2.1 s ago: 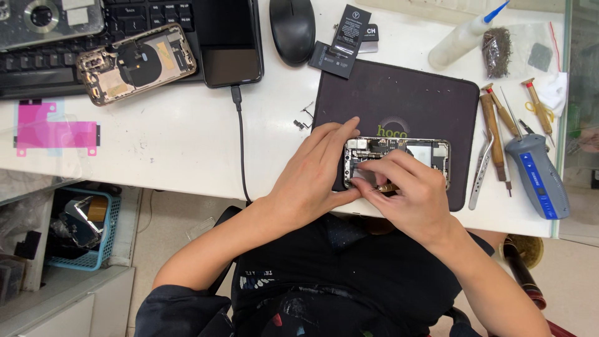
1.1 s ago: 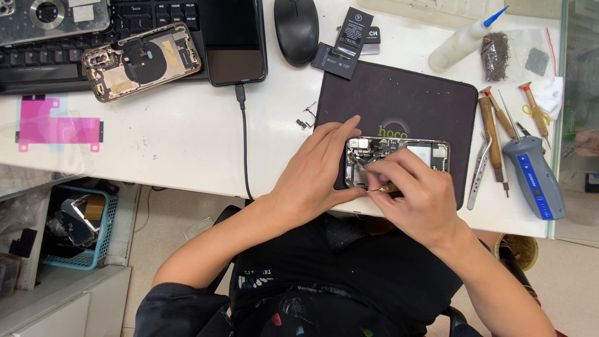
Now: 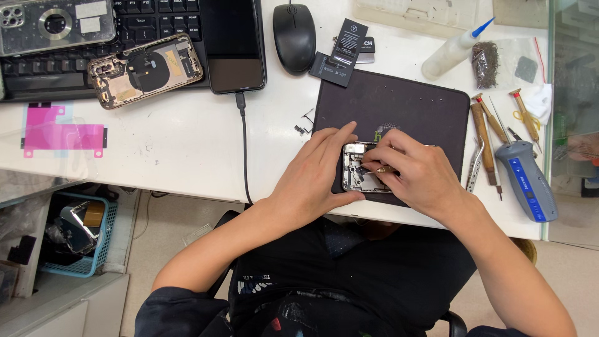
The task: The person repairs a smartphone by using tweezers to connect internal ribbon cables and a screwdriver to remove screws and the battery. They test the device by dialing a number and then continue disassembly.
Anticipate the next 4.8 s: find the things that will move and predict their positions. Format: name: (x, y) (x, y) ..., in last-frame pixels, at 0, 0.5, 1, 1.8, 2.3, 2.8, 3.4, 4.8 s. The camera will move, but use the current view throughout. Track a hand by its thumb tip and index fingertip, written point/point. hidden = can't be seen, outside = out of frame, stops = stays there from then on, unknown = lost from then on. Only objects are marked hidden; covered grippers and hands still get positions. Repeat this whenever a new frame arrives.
opened silver smartphone chassis: (392, 168) (392, 168) (391, 169) (393, 168) (393, 167) (392, 168) (391, 168) (377, 169)
gold metal screwdriver: (385, 168) (420, 109) (374, 51) (378, 171) (383, 167) (387, 164) (472, 154) (469, 163)
small flex cable with metal bracket: (361, 170) (372, 116) (339, 63) stops
left hand: (359, 200)/(351, 124) (358, 199)/(350, 122) (355, 199)/(346, 124) (359, 204)/(350, 127) (359, 203)/(349, 127) (359, 204)/(349, 127) (355, 202)/(346, 127) (320, 193)/(310, 119)
right hand: (372, 171)/(368, 159) (387, 112)/(391, 107) (348, 49)/(354, 45) (352, 168)/(361, 152) (354, 168)/(361, 149) (359, 162)/(366, 147) (462, 162)/(462, 149) outside

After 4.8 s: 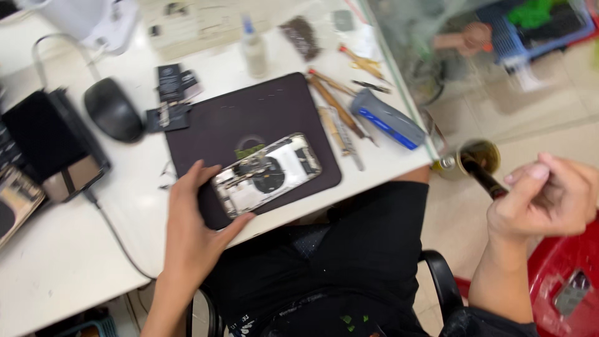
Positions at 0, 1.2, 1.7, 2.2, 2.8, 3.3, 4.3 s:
opened silver smartphone chassis: (267, 175) (278, 173) (278, 173) (277, 168) (276, 167) (278, 167) (275, 177)
silver screwdriver with blue band: hidden hidden hidden hidden (272, 153) (256, 158) hidden
left hand: (249, 216)/(195, 161) (401, 272)/(416, 257) (306, 245)/(305, 225) (278, 207)/(233, 151) (278, 206)/(235, 151) (277, 205)/(235, 153) (276, 202)/(238, 158)
right hand: (541, 157)/(540, 148) (394, 68)/(392, 66) (397, 47)/(396, 29) (426, 165)/(457, 147) (263, 166)/(257, 133) (253, 169)/(240, 140) (240, 183)/(240, 167)

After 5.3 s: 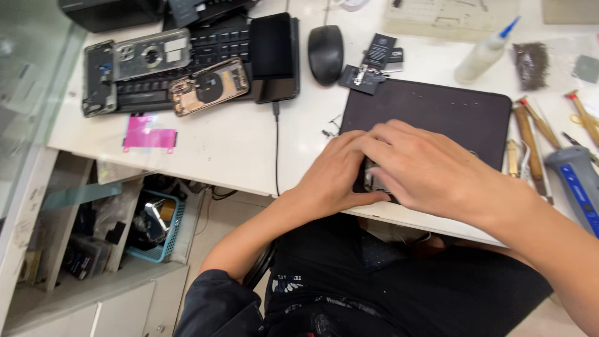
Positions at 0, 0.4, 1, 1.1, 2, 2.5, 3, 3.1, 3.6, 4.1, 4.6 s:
opened silver smartphone chassis: (379, 180) (391, 179) (397, 173) (400, 178) (423, 175) (423, 175) (423, 175) (423, 175) (426, 173) (411, 173) (409, 173)
silver screwdriver with blue band: hidden hidden hidden hidden (473, 137) (513, 152) (531, 150) (532, 149) (536, 161) (410, 181) (418, 180)
left hand: (384, 199)/(375, 143) (383, 201)/(374, 139) (384, 201)/(378, 139) (384, 201)/(379, 136) (390, 160)/(387, 154) (392, 128)/(391, 124) (417, 100)/(418, 98) (419, 99)/(423, 97) (373, 192)/(386, 137) (378, 174)/(390, 140) (370, 165)/(399, 139)
right hand: (379, 169)/(375, 152) (388, 167)/(370, 139) (383, 167)/(371, 130) (381, 163)/(373, 125) (455, 145)/(481, 99) (495, 149)/(548, 129) (512, 141)/(572, 129) (512, 141)/(571, 129) (527, 156)/(580, 126) (405, 178)/(405, 162) (418, 180)/(410, 169)

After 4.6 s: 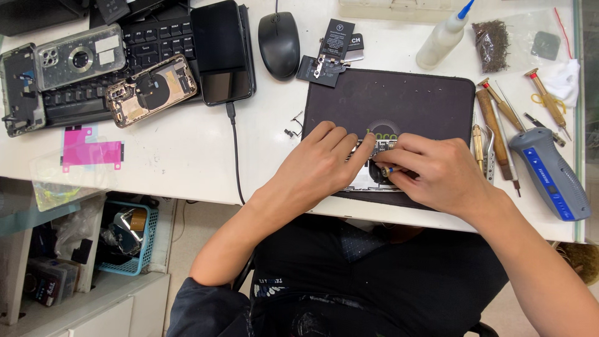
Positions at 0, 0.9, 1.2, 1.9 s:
silver screwdriver with blue band: (390, 169) (407, 173) (409, 171) (392, 165)
right hand: (390, 170)/(382, 159) (408, 173)/(401, 158) (410, 173)/(406, 161) (398, 169)/(386, 156)

